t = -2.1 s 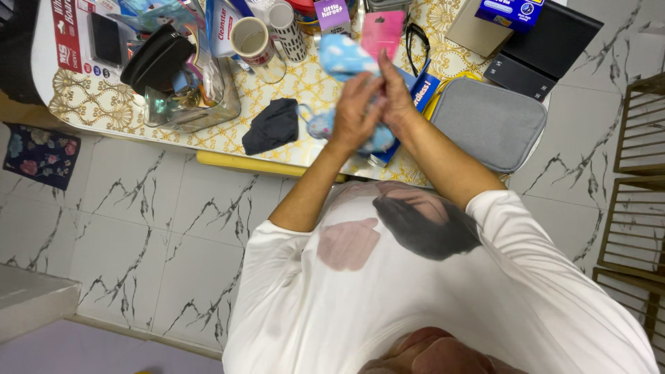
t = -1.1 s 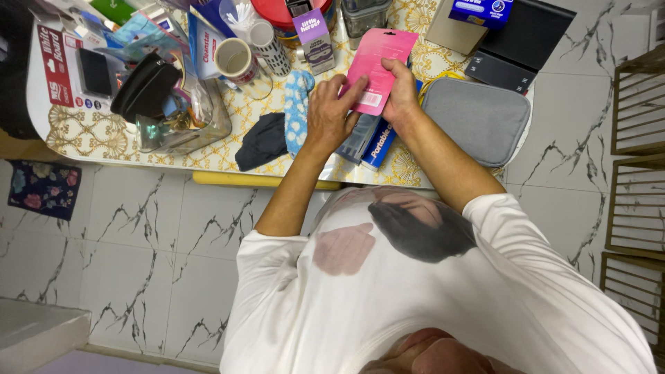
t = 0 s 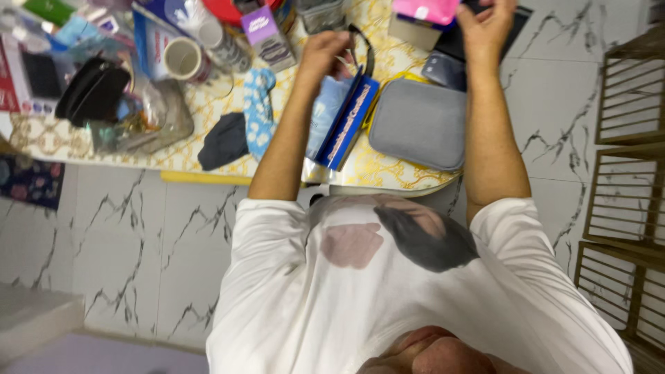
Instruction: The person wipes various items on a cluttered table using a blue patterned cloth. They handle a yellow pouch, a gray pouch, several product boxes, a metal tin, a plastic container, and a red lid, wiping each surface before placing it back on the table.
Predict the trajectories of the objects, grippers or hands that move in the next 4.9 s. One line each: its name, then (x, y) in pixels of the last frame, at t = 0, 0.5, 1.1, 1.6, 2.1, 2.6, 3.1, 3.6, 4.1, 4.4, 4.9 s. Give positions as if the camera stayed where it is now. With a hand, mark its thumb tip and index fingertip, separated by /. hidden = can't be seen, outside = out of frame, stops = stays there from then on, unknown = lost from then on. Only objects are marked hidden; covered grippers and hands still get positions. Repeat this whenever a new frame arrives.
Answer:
blue cloth with white dots: (259, 110) (281, 118) (273, 112) (289, 95) (281, 93) (275, 110) (281, 96) (283, 100) (289, 122) (256, 75) (278, 141)
purple Little Heroes box: (267, 37) (267, 37) (312, 19) (309, 86) (309, 84) (294, 87) (295, 65) (307, 71) (291, 58) (278, 84) (278, 70)
left hand: (340, 37)/(345, 47) (296, 134)/(285, 92) (269, 106)/(260, 81) (282, 65)/(287, 56) (268, 76)/(276, 70) (255, 88)/(252, 76) (269, 81)/(262, 68) (273, 84)/(276, 70) (263, 79)/(275, 69) (244, 56)/(254, 36) (250, 85)/(270, 78)
right hand: (456, 9)/outside (322, 45)/(339, 3) (296, 34)/(331, 12) (292, 105)/(308, 73) (290, 102)/(309, 76) (308, 96)/(285, 52) (287, 76)/(299, 47) (303, 63)/(312, 37) (281, 73)/(298, 41) (277, 88)/(284, 64) (281, 86)/(288, 57)

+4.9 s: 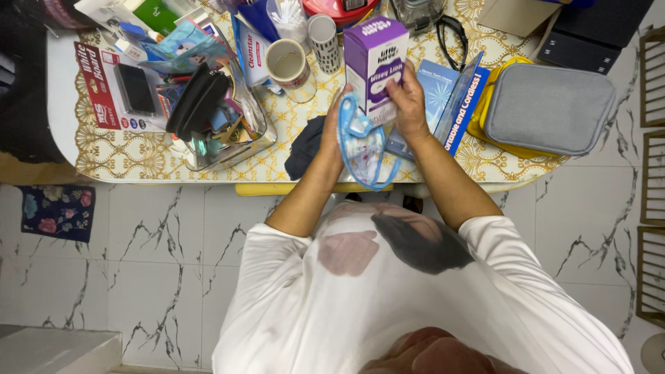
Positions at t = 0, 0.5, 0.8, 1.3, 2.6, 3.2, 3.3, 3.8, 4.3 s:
blue cloth with white dots: (363, 143) (358, 73) (361, 153) (358, 106) (351, 131) stops
purple Little Heroes box: (376, 71) (385, 83) (392, 79) (383, 91) (398, 58) (400, 61) (400, 61) (396, 64) (404, 57)
light blue teeth cleaner box: (428, 104) (428, 104) (428, 104) (428, 104) (428, 104) (439, 103) (439, 101) stops
dark blue Portable and Cordless box: (463, 109) (463, 109) (463, 109) (463, 109) (476, 111) (477, 98) (477, 93) (499, 86) (497, 80)
left hand: (348, 87)/(359, 82) (355, 71)/(356, 46) (355, 90)/(374, 82) (360, 100)/(358, 74) (409, 83)/(382, 50) (417, 136)/(410, 113) (419, 135)/(412, 114) (405, 89)/(376, 53) (421, 76)/(396, 45)
right hand: (387, 84)/(388, 57) (388, 94)/(389, 65) (405, 87)/(400, 62) (376, 102)/(391, 72) (464, 134)/(492, 119) (458, 135)/(480, 113) (461, 132)/(479, 112) (445, 129)/(473, 93) (443, 128)/(465, 91)

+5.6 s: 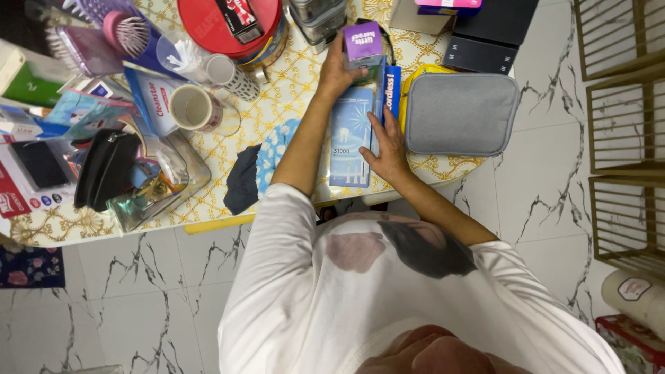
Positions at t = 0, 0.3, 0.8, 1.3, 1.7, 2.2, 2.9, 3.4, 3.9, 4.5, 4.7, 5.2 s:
blue cloth with white dots: (274, 151) (274, 151) (290, 157) (264, 159) (245, 147) (276, 151) (272, 153) (277, 159) (260, 145) (291, 181) (289, 169) (279, 177)
purple Little Heroes box: (364, 50) (372, 55) (378, 54) stops
dark blue Portable and Cordless box: (389, 112) (382, 141) stops
clear container with gray lid: (314, 5) (314, 5) outside (288, 25) (277, 156) (304, 168) (303, 156) (306, 155) (277, 157) (280, 140) (297, 119) (278, 163)
left hand: (368, 73)/(345, 25) (322, 122)/(311, 85) (281, 167)/(288, 153) (239, 157)/(228, 141) (235, 148)/(224, 132) (301, 159)/(292, 132) (292, 169)/(292, 150) (302, 182)/(303, 159) (233, 144)/(248, 133) (261, 146)/(281, 138) (248, 150)/(266, 141) (254, 150)/(268, 140)
right hand: (361, 149)/(371, 112) (358, 91)/(377, 48) outside (289, 21)/outside (285, 169)/(309, 123) (291, 167)/(315, 129) (290, 174)/(316, 126) (293, 179)/(308, 132) (293, 181)/(314, 125) (290, 165)/(316, 114) (299, 151)/(330, 96) (305, 183)/(308, 122)

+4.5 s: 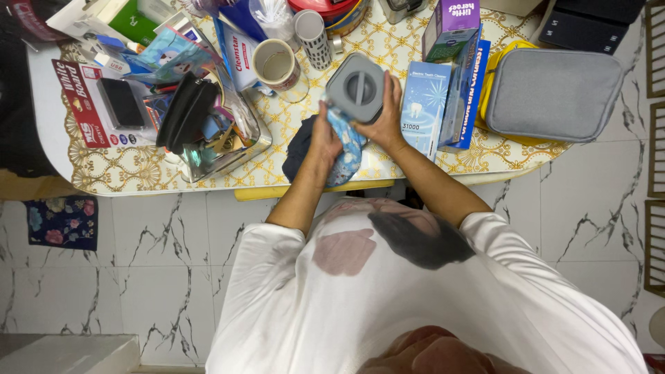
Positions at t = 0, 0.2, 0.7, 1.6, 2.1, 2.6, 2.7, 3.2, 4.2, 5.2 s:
blue cloth with white dots: (344, 145) (345, 132) (338, 136) (323, 108) (313, 106) (327, 121) (328, 114) (344, 127) (360, 106) (340, 50)
clear container with gray lid: (356, 88) (377, 69) (350, 110) (359, 110) (340, 98) (355, 117) (352, 114) (367, 75) (363, 50) (363, 50)
clear container with gray lid: (402, 8) (402, 8) (402, 8) (402, 8) (402, 8) (402, 8) (402, 8) (402, 8) outside (383, 38)
left hand: (325, 103)/(344, 99) (314, 103)/(331, 99) (325, 99)/(336, 95) (331, 105)/(329, 92) (323, 93)/(324, 84) (315, 85)/(333, 81) (309, 79)/(330, 78) (323, 94)/(332, 93) (343, 75)/(351, 72) (332, 58)/(355, 37)
right hand: (353, 122)/(392, 71) (366, 108)/(409, 54) (374, 133)/(388, 73) (362, 111)/(371, 85) (363, 102)/(375, 73) (361, 113)/(360, 75) (362, 105)/(364, 71) (381, 70)/(389, 62) outside (400, 55)/(404, 4)

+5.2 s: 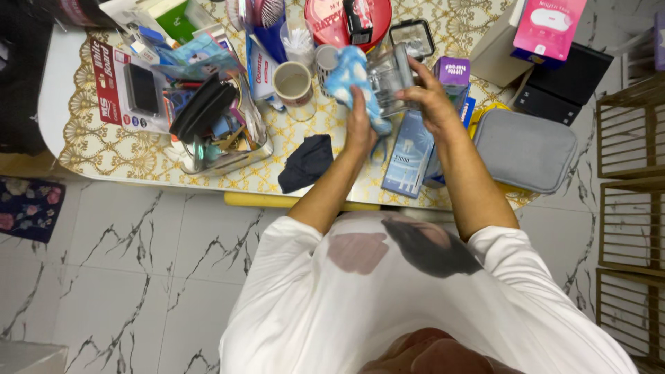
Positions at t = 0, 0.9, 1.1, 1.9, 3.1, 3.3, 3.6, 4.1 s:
blue cloth with white dots: (352, 83) (321, 123) (323, 115) (332, 136) (339, 119) (336, 140) (345, 172) (336, 147)
clear container with gray lid: (389, 81) (366, 108) (355, 130) (367, 130) (370, 126) (367, 130) (367, 122) (364, 137)
left hand: (345, 88)/(365, 76) (313, 116)/(323, 110) (314, 113)/(330, 105) (331, 124)/(340, 115) (345, 104)/(345, 87) (324, 107)/(339, 95) (315, 135)/(349, 110) (343, 127)/(331, 101)
right hand: (404, 94)/(410, 57) (392, 111)/(359, 91) (369, 158)/(351, 102) (372, 142)/(372, 92) (363, 148)/(378, 97) (360, 157)/(381, 98) (362, 144)/(388, 90) (357, 132)/(367, 86)

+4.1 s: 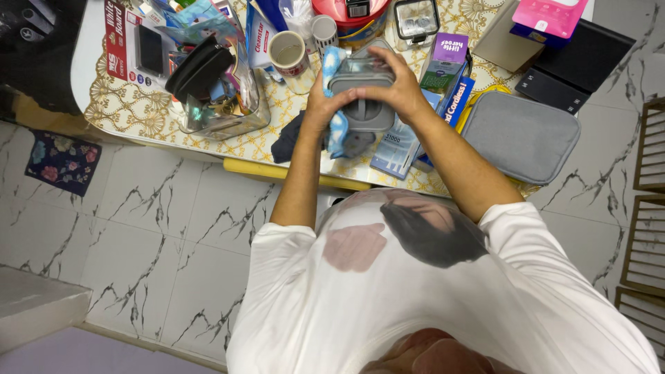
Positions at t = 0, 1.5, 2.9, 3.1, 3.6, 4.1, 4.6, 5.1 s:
blue cloth with white dots: (339, 109) (337, 99) (348, 92) (351, 93) (356, 97) (359, 98) (336, 113) (375, 60)
clear container with gray lid: (364, 96) (360, 104) (386, 45) (388, 33) stops
clear box with black-rimmed lid: (416, 21) (416, 21) (416, 21) (430, 4) (436, 4) outside outside (414, 55)
left hand: (346, 87)/(338, 61) (357, 117)/(342, 94) (347, 70)/(350, 66) (346, 78)/(351, 75) (349, 90)/(352, 90) (353, 95)/(358, 95) (325, 104)/(330, 98) (422, 100)/(407, 66)
right hand: (360, 93)/(375, 45) (373, 81)/(372, 79) (399, 51)/(432, 27) (430, 16)/outside (438, 38)/(459, 34) (443, 25)/(453, 26) outside (421, 55)/(426, 26)

